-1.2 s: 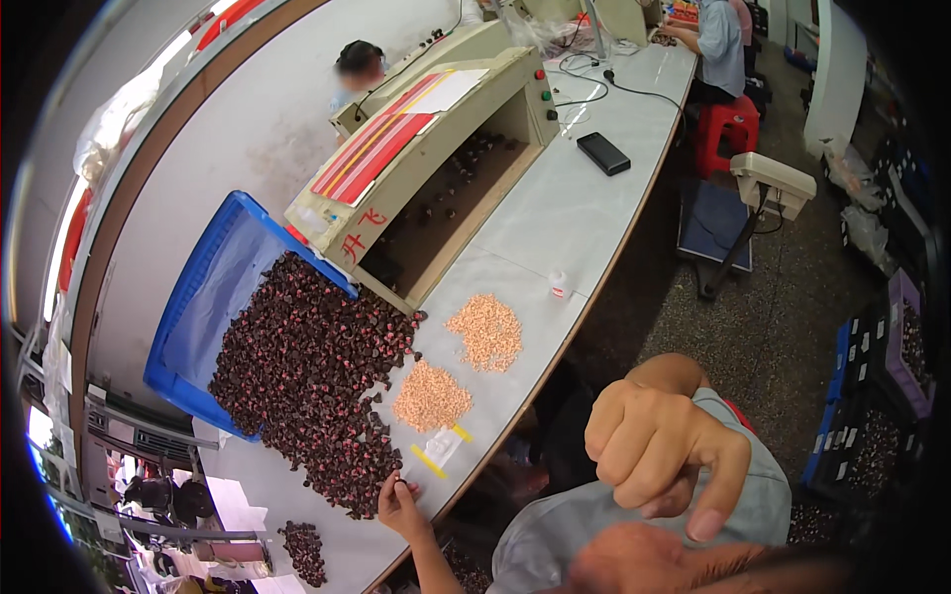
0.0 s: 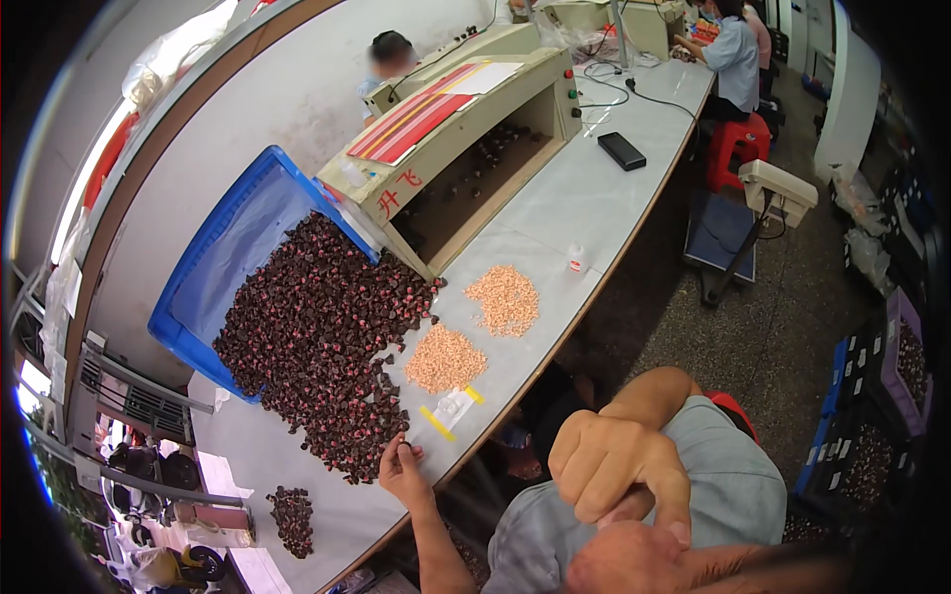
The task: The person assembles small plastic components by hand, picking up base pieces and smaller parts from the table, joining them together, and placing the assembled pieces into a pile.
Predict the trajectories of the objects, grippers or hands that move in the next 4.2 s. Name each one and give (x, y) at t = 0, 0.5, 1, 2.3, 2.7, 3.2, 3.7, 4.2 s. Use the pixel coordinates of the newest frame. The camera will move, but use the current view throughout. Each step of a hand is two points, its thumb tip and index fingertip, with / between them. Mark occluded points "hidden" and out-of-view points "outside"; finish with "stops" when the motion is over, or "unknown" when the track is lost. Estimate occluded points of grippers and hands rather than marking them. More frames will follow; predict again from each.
dark brown and pink plastic base piece: (404, 444) (402, 443) (404, 450) hidden (406, 474) (411, 474) stops
left hand: (401, 445)/(398, 436) (401, 446)/(398, 437) (397, 455)/(395, 446) (402, 474)/(392, 465) (414, 475)/(405, 469) (423, 472)/(415, 465) (437, 464)/(431, 456) (432, 463)/(428, 452)
right hand: (598, 525)/(692, 555) (606, 549)/(666, 583) (522, 583)/outside (505, 398)/(493, 394) (506, 370)/(501, 362) (500, 359)/(500, 357) (503, 364)/(503, 362) (506, 357)/(509, 354)

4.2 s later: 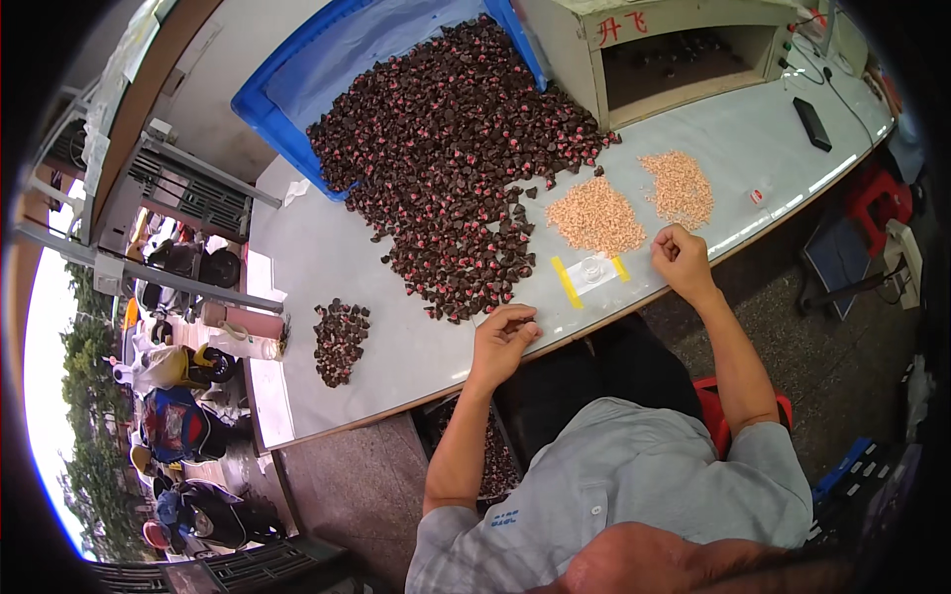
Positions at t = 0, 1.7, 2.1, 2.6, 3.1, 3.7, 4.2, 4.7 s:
dark brown and pink plastic base piece: (513, 327) (567, 321) (573, 334) (567, 307) (573, 308) (572, 309) (569, 310) (563, 311)
tiny peach plastic part: (658, 242) (574, 315) (575, 322) (608, 273) (591, 286) (571, 302) (568, 307) hidden
left hand: (533, 325)/(532, 311) (570, 320)/(573, 322) (570, 322)/(573, 326) (566, 310)/(571, 310) (567, 310)/(575, 304) (563, 307)/(574, 300) stops
right hand: (654, 246)/(660, 245) (580, 322)/(583, 315) (581, 327)/(581, 319) (614, 280)/(615, 272) (617, 270)/(618, 264) (583, 305)/(582, 298) (575, 311)/(575, 306) (697, 227)/(697, 223)

